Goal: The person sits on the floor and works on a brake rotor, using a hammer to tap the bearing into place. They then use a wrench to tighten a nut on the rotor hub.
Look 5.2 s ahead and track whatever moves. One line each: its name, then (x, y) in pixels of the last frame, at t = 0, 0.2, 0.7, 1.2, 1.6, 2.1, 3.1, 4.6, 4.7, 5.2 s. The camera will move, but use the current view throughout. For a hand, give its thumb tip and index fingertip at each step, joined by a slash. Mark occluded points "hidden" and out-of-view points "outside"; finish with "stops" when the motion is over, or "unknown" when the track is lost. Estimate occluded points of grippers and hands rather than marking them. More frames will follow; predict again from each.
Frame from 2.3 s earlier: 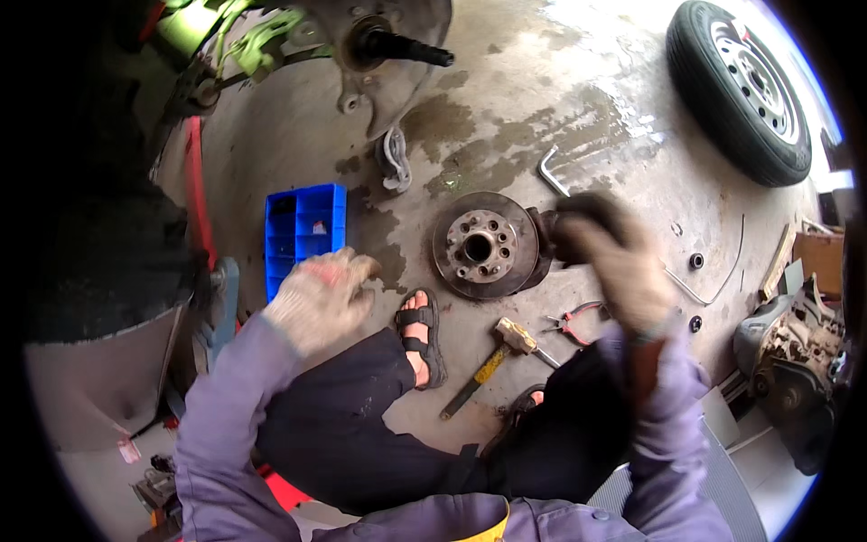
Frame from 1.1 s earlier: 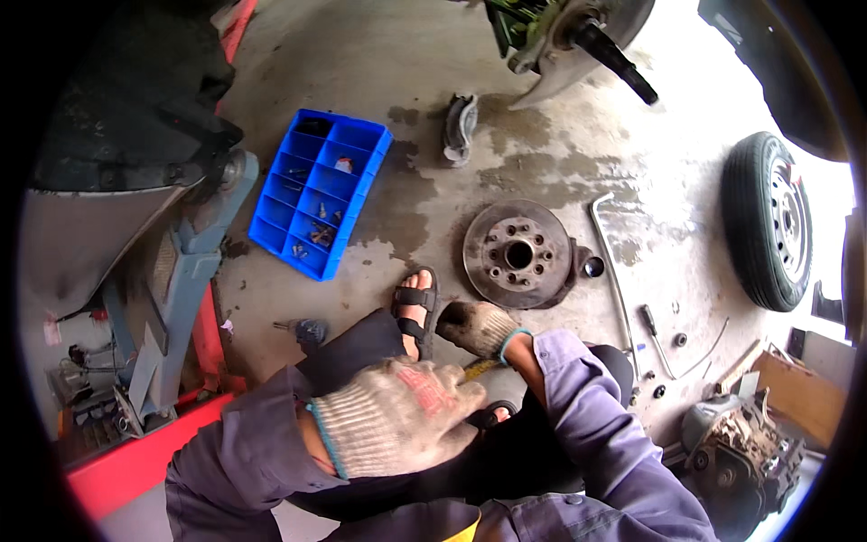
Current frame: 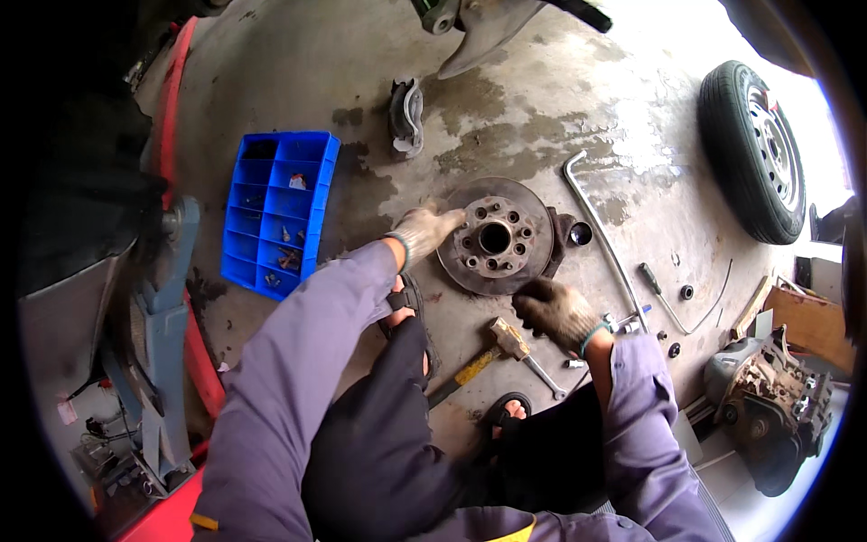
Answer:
rusty brake rotor with wheel hub: (493, 237) (494, 235) (506, 241) (547, 328) (546, 315) (542, 341) (514, 358) (536, 272) (549, 245) (546, 236)
left hand: (462, 216)/(442, 207) (478, 209)/(471, 213) (495, 256)/(480, 232) (531, 389)/(541, 372) (531, 377)/(530, 353) (513, 391)/(532, 379) (472, 394)/(487, 392) (510, 310)/(533, 271) (524, 281)/(547, 242) (539, 224)/(531, 196)
right hand: (521, 301)/(518, 299) (523, 332)/(522, 333) (597, 286)/(589, 286) (548, 370)/(556, 345) (555, 349)/(559, 334) (535, 390)/(543, 380) (520, 403)/(522, 387) (541, 315)/(529, 318) (552, 304)/(542, 304) (465, 367)/(476, 383)

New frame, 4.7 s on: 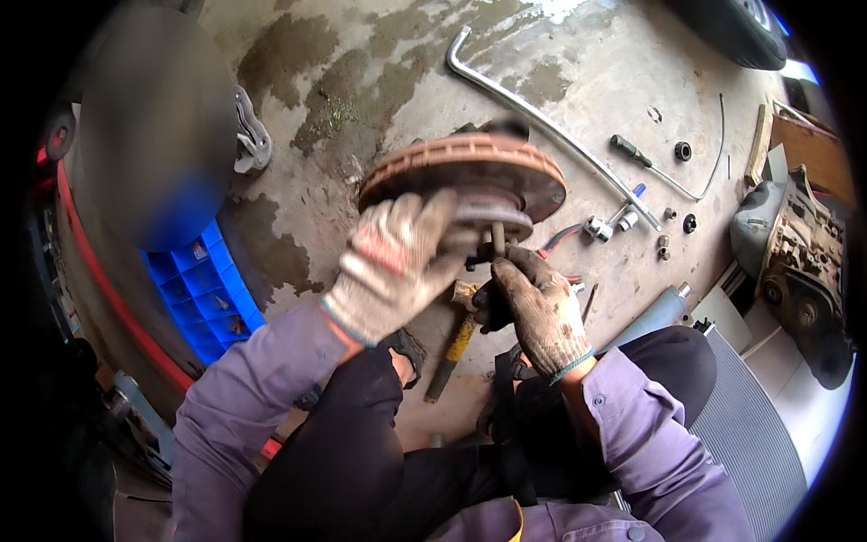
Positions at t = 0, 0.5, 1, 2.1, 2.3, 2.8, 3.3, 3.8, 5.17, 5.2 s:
rusty brake rotor with wheel hub: (465, 187) (460, 167) (453, 165) (462, 175) (463, 183) (406, 128) (406, 214) (370, 172) (460, 214) (457, 226)
yellow-handled sledge hammer: (459, 339) (462, 330) (470, 323) (506, 315) (605, 305) (672, 313) (610, 232) (710, 351) (607, 238) (591, 242)
left hand: (448, 256)/(451, 195) (443, 158)/(420, 123) (431, 132)/(419, 116) (454, 174)/(435, 198) (461, 148)/(450, 176) (401, 81)/(384, 103) (387, 260)/(387, 263) (364, 242)/(351, 239) (482, 260)/(455, 248) (490, 259)/(464, 251)
right hand: (500, 269)/(491, 264) (450, 342)/(474, 345) (458, 321)/(457, 318) (489, 302)/(491, 303) (580, 280)/(582, 277) (636, 280)/(617, 284) (551, 266)/(545, 276) (609, 301)/(602, 303) (583, 265)/(586, 257) (568, 266)/(571, 258)

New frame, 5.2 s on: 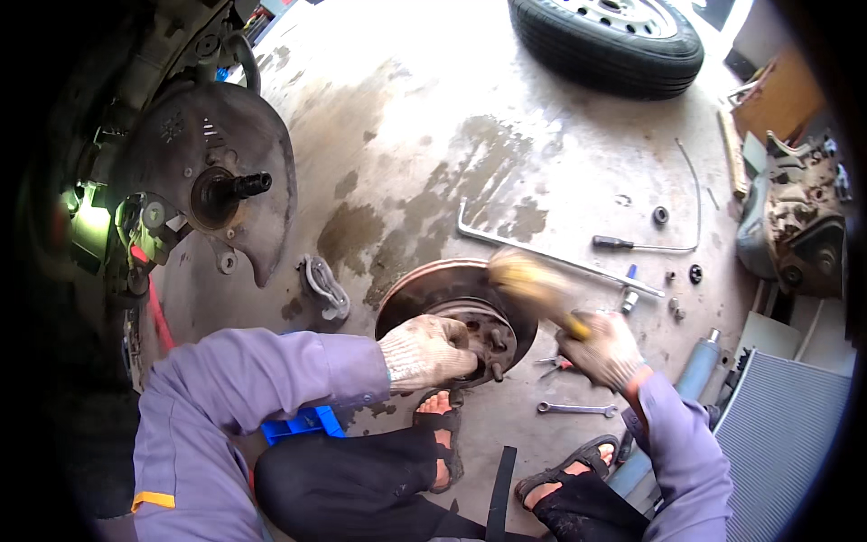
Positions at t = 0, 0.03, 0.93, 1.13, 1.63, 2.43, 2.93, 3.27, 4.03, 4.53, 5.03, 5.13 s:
rusty brake rotor with wheel hub: (458, 321) (458, 329) (437, 324) (437, 322) (436, 305) (430, 313) (464, 339) (448, 337) (458, 341) (446, 327) (462, 321) (466, 320)
yellow-handled sledge hammer: (555, 309) (552, 317) (608, 333) (627, 359) (644, 383) (634, 373) stops
left hand: (473, 345)/(463, 346) (478, 344)/(470, 346) (446, 339)/(439, 340) (444, 344)/(437, 338) (404, 295)/(407, 304) (397, 294)/(393, 300) (410, 312)/(432, 320) (410, 317)/(426, 322) (419, 316)/(434, 319) (414, 303)/(433, 307) (425, 284)/(439, 295) (430, 281)/(438, 290)
right hand: (570, 340)/(577, 335) (562, 346)/(569, 341) (600, 361)/(603, 371) (619, 383)/(621, 392) (633, 407)/(635, 411) (462, 333)/(478, 332) (467, 361)/(492, 357) (442, 373)/(466, 363) (437, 363)/(458, 349) (426, 335)/(458, 334) (453, 316)/(477, 314) (463, 299)/(482, 316)

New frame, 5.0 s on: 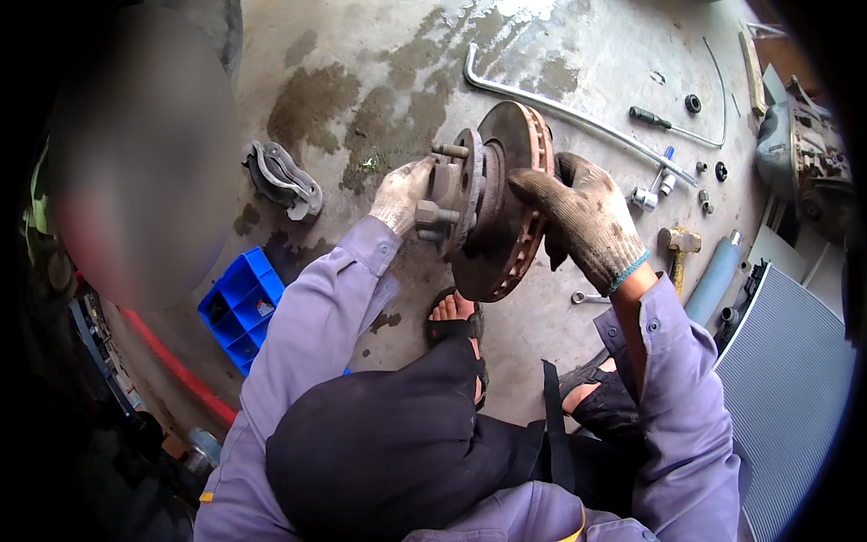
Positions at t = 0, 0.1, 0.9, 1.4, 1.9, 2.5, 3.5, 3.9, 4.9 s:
rusty brake rotor with wheel hub: (492, 201) (496, 200) (523, 216) stops
left hand: (427, 157)/(442, 171) (433, 153)/(439, 165) (455, 206)/(438, 184) (473, 208)/(466, 201) (495, 243)/(453, 233) (540, 432)/(502, 334) (673, 456)/(666, 414) (656, 462)/(646, 413) (646, 418)/(620, 374)
right hand: (520, 192)/(536, 190) (529, 168)/(540, 193) (598, 233)/(588, 239) (578, 245)/(582, 250) (634, 233)/(630, 220) (570, 342)/(526, 276) (547, 298)/(541, 271) (527, 333)/(525, 303) (514, 326)/(505, 304)

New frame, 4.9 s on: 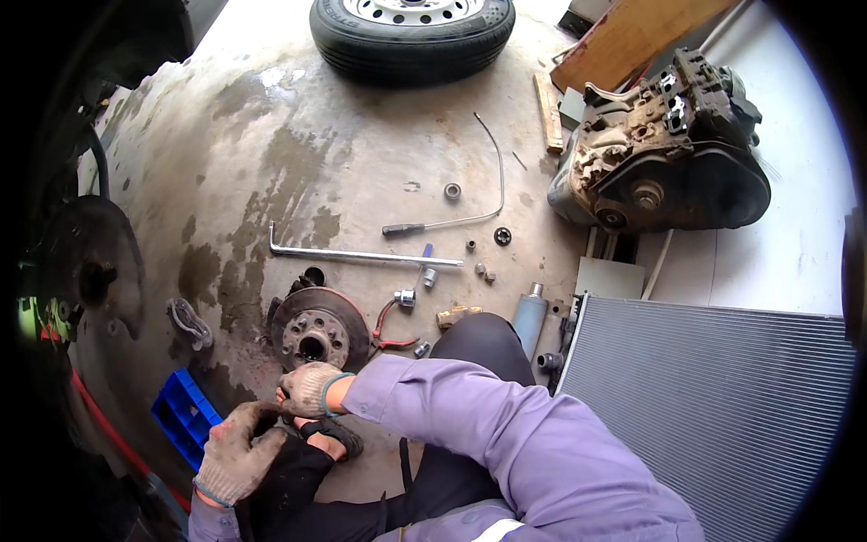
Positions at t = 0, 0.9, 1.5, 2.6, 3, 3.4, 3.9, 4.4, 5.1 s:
rusty brake rotor with wheel hub: (318, 333) (318, 333) (318, 333) (322, 337) (316, 341) (295, 348) (276, 341) (244, 344) (349, 341)
yellow-handled sledge hammer: (458, 318) (458, 318) (458, 318) (458, 318) (465, 350) (416, 341) (371, 356) (491, 242) (455, 344)
left hand: (279, 436)/(274, 415) (255, 424)/(244, 402) (259, 421)/(245, 395) (301, 350)/(289, 325) (296, 345)/(287, 322) (266, 342)/(264, 326) (247, 327)/(242, 312) (209, 254)/(195, 205) (279, 332)/(289, 327)
right hand: (287, 405)/(292, 394) (303, 423)/(316, 409) (305, 432)/(317, 420) (477, 363)/(490, 365) (460, 360)/(477, 361) (398, 357)/(408, 351) (363, 357)/(367, 356) (463, 216)/(466, 244) (487, 334)/(494, 347)

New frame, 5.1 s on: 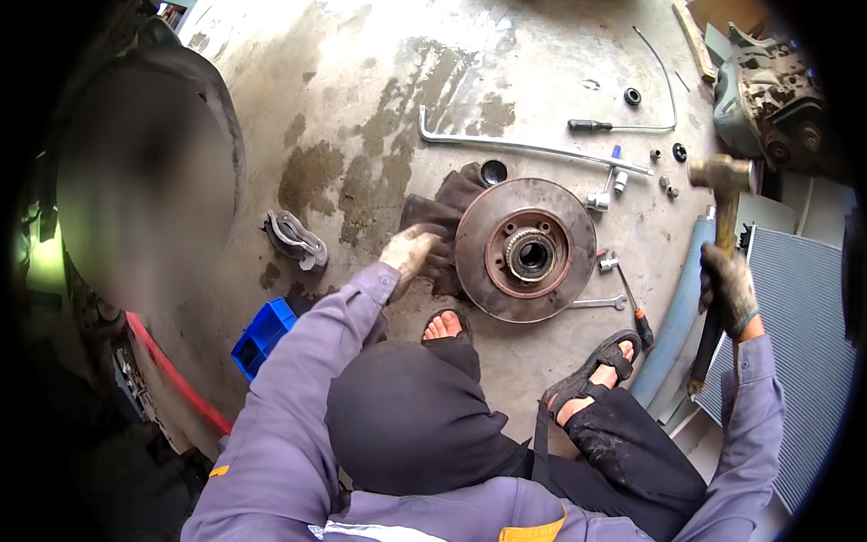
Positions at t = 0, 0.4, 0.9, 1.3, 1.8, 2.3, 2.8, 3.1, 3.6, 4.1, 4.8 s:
rusty brake rotor with wheel hub: (526, 251) (521, 242) (517, 241) (516, 243) (532, 280) (508, 270) (477, 233) (507, 272) (496, 247) (447, 226) (460, 256)
yellow-handled sledge hammer: (725, 237) (672, 304) (648, 260) stops
left hand: (434, 237)/(443, 233) (457, 235)/(456, 230) (441, 205)/(450, 212) (450, 209)/(457, 211) (485, 252)/(505, 266) (470, 280)/(475, 287) (453, 250)/(466, 188) (464, 289)/(495, 230) (470, 260)/(473, 214) (403, 197)/(390, 184) (417, 277)/(399, 263)
right hand: (706, 245)/(707, 263) (666, 319)/(665, 328) (597, 232)/(591, 240) (575, 224)/(581, 238) (553, 213)/(567, 242) (525, 171)/(529, 215) (546, 214)/(551, 204) (555, 283)/(559, 264) (666, 296)/(669, 293) (491, 192)/(500, 187) (540, 246)/(548, 246)

